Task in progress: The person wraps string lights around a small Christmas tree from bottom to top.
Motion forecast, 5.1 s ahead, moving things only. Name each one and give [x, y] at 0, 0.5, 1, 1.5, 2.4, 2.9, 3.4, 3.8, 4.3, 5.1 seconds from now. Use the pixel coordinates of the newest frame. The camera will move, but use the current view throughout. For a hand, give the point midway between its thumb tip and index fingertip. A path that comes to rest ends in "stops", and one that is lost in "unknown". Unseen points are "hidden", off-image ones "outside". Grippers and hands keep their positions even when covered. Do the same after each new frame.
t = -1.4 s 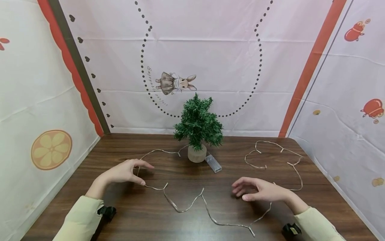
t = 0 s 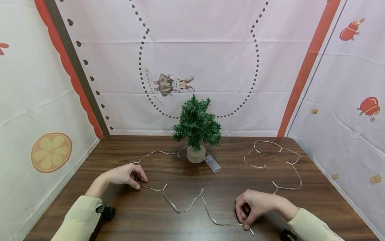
white string lights: [202, 195] [203, 199] [209, 196] [216, 186] [230, 156] [234, 149] [233, 143] [234, 140] stops
left hand: [140, 186] [139, 188] [137, 187] [139, 179] [140, 162] [143, 156] [143, 136] [151, 130] [160, 120] [172, 118]
right hand: [241, 227] [244, 221] [264, 196] [271, 183] [306, 156] [323, 147] [332, 141] [340, 133] [346, 127] [345, 123]

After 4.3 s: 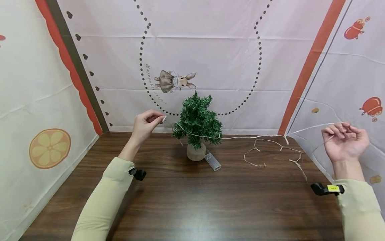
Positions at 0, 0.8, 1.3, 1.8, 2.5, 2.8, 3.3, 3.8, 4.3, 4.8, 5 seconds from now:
white string lights: [236, 137] [237, 139] [237, 143] [238, 151] [238, 154] [237, 152] [249, 150] [264, 140] [271, 136] [264, 129] [260, 120]
left hand: [161, 117] [173, 116] [182, 120] [184, 124] [181, 116] [205, 122] [244, 140] [265, 137] [269, 138] [263, 133] [259, 124]
right hand: [348, 127] [347, 123] [343, 115] [344, 111] [337, 111] [330, 112] [329, 103] [317, 95] [306, 93] [299, 101] [299, 103]

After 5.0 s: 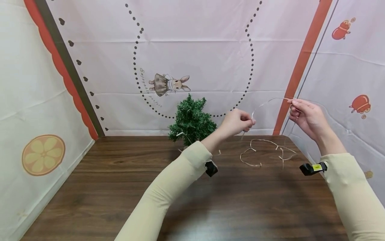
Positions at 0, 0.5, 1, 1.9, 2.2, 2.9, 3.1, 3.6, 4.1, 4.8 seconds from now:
white string lights: [253, 120] [237, 113] [234, 113] [221, 121] [218, 122] [214, 127] [213, 128] stops
left hand: [253, 124] [242, 102] [243, 91] [220, 80] [209, 79] [190, 83] [186, 86] [176, 90] [169, 92] [161, 94]
right hand: [290, 103] [295, 109] [298, 117] [302, 110] [298, 107] [281, 99] [276, 98] [266, 98] [257, 97] [253, 103]

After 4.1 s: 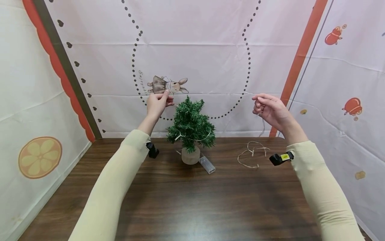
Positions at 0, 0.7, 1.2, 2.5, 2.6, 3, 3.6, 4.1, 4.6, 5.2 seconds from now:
white string lights: [210, 131] [210, 131] [210, 128] [212, 126] [212, 126] [213, 130] [213, 134] [214, 133] [214, 136] [219, 142]
left hand: [168, 94] [160, 95] [157, 106] [165, 125] [167, 126] [170, 130] [170, 131] [170, 129] [172, 121] [208, 113]
right hand: [254, 99] [250, 105] [250, 113] [268, 130] [270, 131] [273, 138] [276, 140] [288, 137] [287, 128] [277, 123]

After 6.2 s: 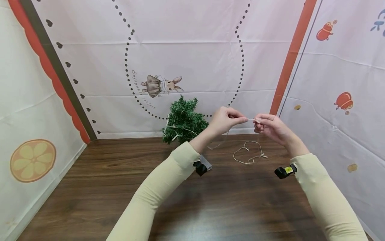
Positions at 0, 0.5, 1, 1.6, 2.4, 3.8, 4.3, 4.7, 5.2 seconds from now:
white string lights: [225, 137] [225, 135] [218, 132] [208, 124] [206, 123] [200, 128] [199, 128] [200, 127] [199, 123]
left hand: [245, 120] [228, 108] [213, 96] [197, 83] [195, 81] [170, 91] [164, 92] [162, 95] [157, 103]
right hand: [255, 122] [271, 124] [290, 125] [301, 126] [301, 116] [276, 100] [267, 96] [262, 101] [256, 115]

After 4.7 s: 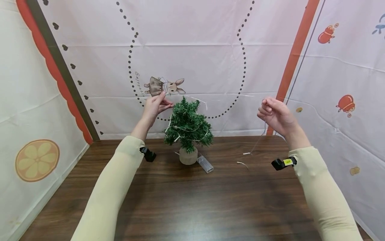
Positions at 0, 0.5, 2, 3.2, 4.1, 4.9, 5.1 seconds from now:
white string lights: [202, 129] [201, 124] [204, 130] [215, 136] [223, 142] [216, 133] [215, 131]
left hand: [165, 96] [160, 105] [164, 123] [224, 103] [243, 116] [220, 95] [215, 93]
right hand: [263, 103] [258, 116] [282, 119] [269, 115] [254, 116] [273, 119] [277, 121]

